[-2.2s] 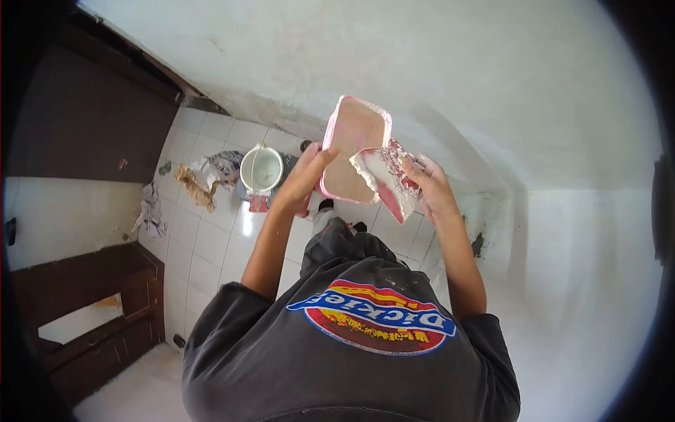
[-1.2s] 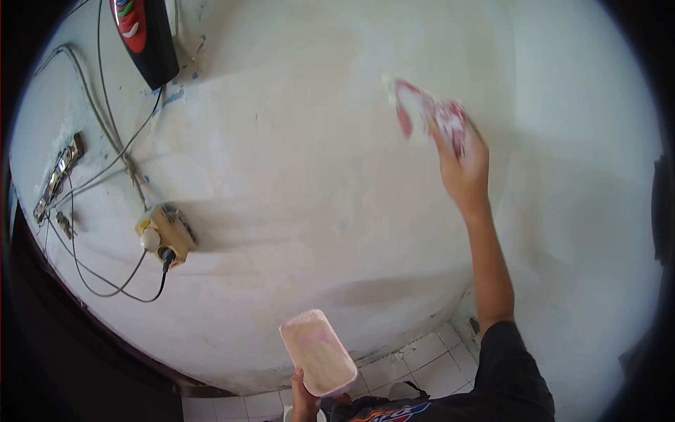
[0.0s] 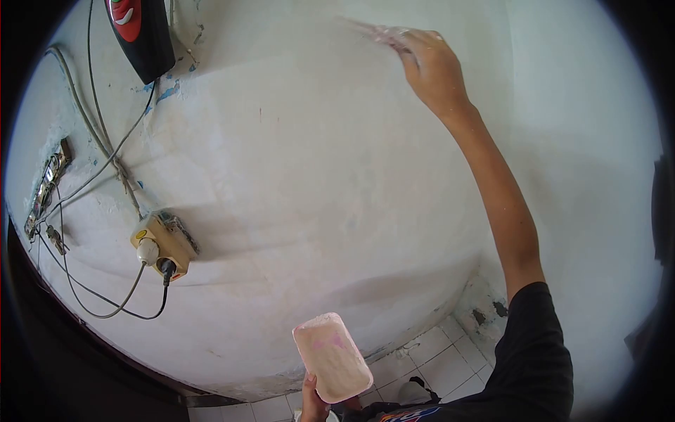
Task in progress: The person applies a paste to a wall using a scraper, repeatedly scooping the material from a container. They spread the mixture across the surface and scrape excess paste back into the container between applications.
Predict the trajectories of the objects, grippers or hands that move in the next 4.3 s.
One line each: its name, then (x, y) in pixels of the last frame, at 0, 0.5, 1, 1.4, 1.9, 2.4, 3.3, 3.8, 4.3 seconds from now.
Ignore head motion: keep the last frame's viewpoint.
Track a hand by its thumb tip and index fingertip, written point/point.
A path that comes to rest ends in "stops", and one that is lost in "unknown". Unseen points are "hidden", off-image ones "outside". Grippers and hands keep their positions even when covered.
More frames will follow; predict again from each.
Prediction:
pink rectangular plastic tub: (332, 358) (331, 361) (329, 364) (329, 366) (324, 367) (329, 364) (337, 356) (370, 346) (387, 354)
red plastic scraper: (382, 34) (359, 27) (339, 97) (320, 208) (329, 198) (369, 194) (397, 116) (377, 83) (393, 140)
left hand: (307, 372)/(319, 365) (309, 377)/(319, 364) (309, 382)/(319, 366) (309, 383)/(318, 367) (306, 385)/(313, 369) (309, 379)/(319, 364) (320, 373)/(326, 359) (355, 366)/(357, 351) (375, 373)/(373, 359)
right hand: (402, 50)/(391, 39) (389, 49)/(371, 34) (365, 112)/(349, 98) (346, 218)/(331, 205) (355, 205)/(335, 191) (397, 201)/(375, 190) (423, 135)/(407, 123) (408, 97)/(393, 87) (414, 158)/(403, 147)

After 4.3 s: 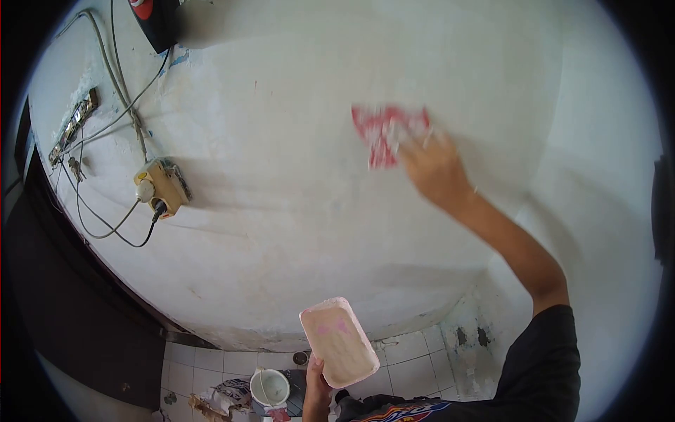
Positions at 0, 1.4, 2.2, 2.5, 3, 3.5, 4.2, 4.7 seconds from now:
pink rectangular plastic tub: (340, 343) (302, 332) (298, 310) (306, 319) (309, 323) (308, 321) (312, 321) (320, 319)
red plastic scraper: (389, 132) (350, 21) (361, 296) (336, 313) (351, 291) (350, 301) (338, 345) (355, 337)
left hand: (319, 357)/(327, 343) (284, 348)/(296, 331) (280, 319)/(289, 312) (284, 325)/(294, 317) (297, 329)/(291, 316) (304, 328)/(290, 312) (308, 325)/(293, 316) (308, 321)/(304, 320)
right hand: (408, 155)/(398, 142) (382, 40)/(365, 22) (369, 288)/(364, 287) (360, 318)/(346, 313) (362, 285)/(363, 274) (355, 290)/(355, 279) (338, 331)/(341, 329) (358, 322)/(356, 320)

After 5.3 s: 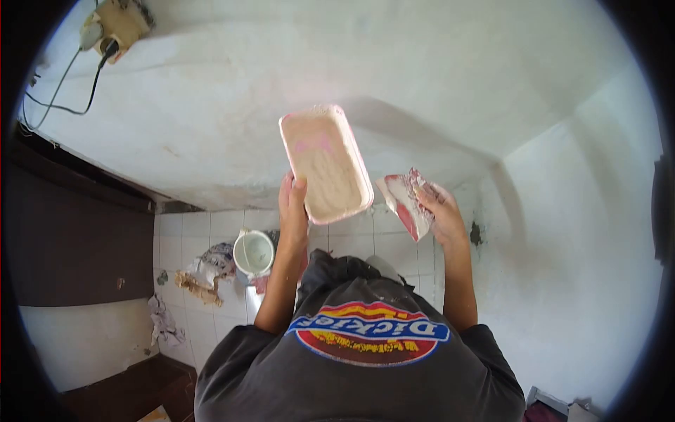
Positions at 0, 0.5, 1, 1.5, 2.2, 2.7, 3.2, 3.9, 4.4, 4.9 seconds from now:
pink rectangular plastic tub: (326, 165) (378, 175) (375, 186) (334, 189) (282, 206) (276, 207) (280, 200) (258, 214) (257, 205) (261, 198)
red plastic scraper: (408, 203) (573, 62) outside hidden outside outside hidden hidden (291, 96) (347, 157)
left hand: (299, 176)/(304, 166) (353, 191)/(355, 173) (355, 203)/(350, 185) (309, 210)/(308, 187) (259, 224)/(263, 205) (252, 224)/(260, 204) (254, 218)/(260, 194) (237, 235)/(239, 212) (233, 223)/(239, 203) (230, 211)/(242, 190)
right hand: (419, 189)/(414, 182) (579, 79)/(578, 68) (516, 2)/outside outside outside outside unknown

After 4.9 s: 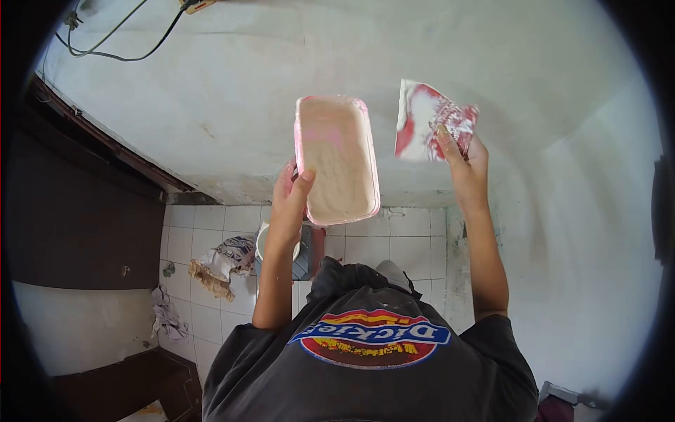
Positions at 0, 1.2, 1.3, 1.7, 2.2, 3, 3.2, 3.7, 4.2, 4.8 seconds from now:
pink rectangular plastic tub: (337, 159) (350, 179) (351, 175) (347, 181) (376, 178) (404, 185) (396, 184) (360, 182) (329, 189) (325, 187)
red plastic scraper: (433, 123) (393, 190) (385, 206) (376, 220) (467, 128) hidden hidden hidden hidden hidden
left hand: (307, 166)/(310, 153) (347, 187)/(324, 167) (347, 184)/(325, 167) (343, 183)/(323, 177) (347, 181)/(354, 173) (380, 194)/(378, 180) (372, 194)/(372, 182) (331, 191)/(334, 176) (300, 197)/(305, 184) (295, 194)/(301, 180)
right hand: (442, 133)/(434, 126) (399, 177)/(400, 169) (390, 196)/(388, 185) (382, 205)/(373, 202) (477, 140)/(472, 125) unknown

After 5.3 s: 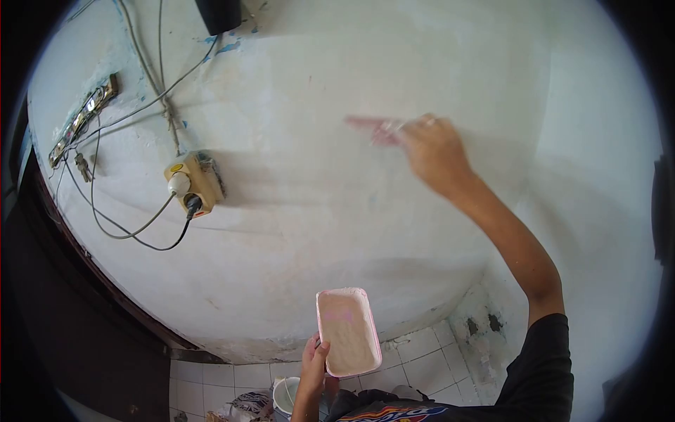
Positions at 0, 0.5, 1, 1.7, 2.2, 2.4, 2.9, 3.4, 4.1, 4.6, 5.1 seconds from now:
pink rectangular plastic tub: (348, 332) (372, 325) (371, 324) (341, 331) (329, 333) (328, 334) (328, 337) (320, 342) (315, 340) (337, 331) (385, 312)
red plastic scraper: (383, 130) (434, 157) (417, 155) (397, 86) (366, 96) (350, 152) (326, 151) (301, 156) (286, 203) (492, 72) (480, 69)
left hand: (326, 341)/(327, 331) (352, 334)/(349, 326) (353, 336)/(353, 328) (321, 341)/(324, 334) (308, 344)/(312, 335) (307, 345)/(312, 336) (307, 347)/(312, 338) (300, 354)/(304, 345) (297, 353)/(301, 342) (317, 342)/(320, 333) (370, 324)/(369, 317)
right hand: (409, 140)/(394, 127) (453, 163)/(443, 149) (439, 158)/(429, 147) (415, 111)/(403, 90) (386, 126)/(374, 107) (368, 174)/(360, 156) (345, 169)/(333, 151) (319, 176)/(308, 158) (314, 213)/(312, 209) (495, 80)/(495, 70) (490, 95)/(482, 80)

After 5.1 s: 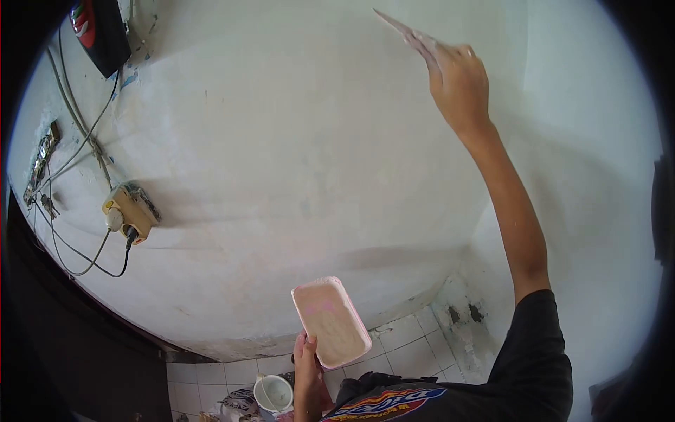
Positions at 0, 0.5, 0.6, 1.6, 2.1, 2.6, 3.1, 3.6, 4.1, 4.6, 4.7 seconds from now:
pink rectangular plastic tub: (331, 322) (360, 315) (365, 315) (346, 321) (329, 314) (316, 315) (333, 321) (336, 319) (330, 320) (341, 321) (342, 320)
red plastic scraper: (412, 37) (401, 19) (393, 66) (364, 79) (366, 258) (380, 307) (375, 279) (368, 337) (379, 309) (443, 43) (416, 61)
left hand: (312, 336)/(316, 325) (344, 330)/(344, 321) (349, 329)/(348, 320) (329, 337)/(330, 326) (308, 330)/(316, 315) (290, 327)/(307, 317) (325, 331)/(309, 317) (333, 323)/(314, 319) (317, 325)/(309, 320) (323, 328)/(317, 318) (323, 326)/(317, 317)
right hand: (430, 69)/(417, 51) (429, 46)/(418, 30) (416, 86)/(405, 71) (390, 98)/(379, 83) (377, 249)/(370, 248) (398, 308)/(389, 302) (380, 270)/(381, 257) (367, 327)/(367, 319) (386, 301)/(379, 291) (455, 58)/(449, 44) (435, 86)/(426, 68)

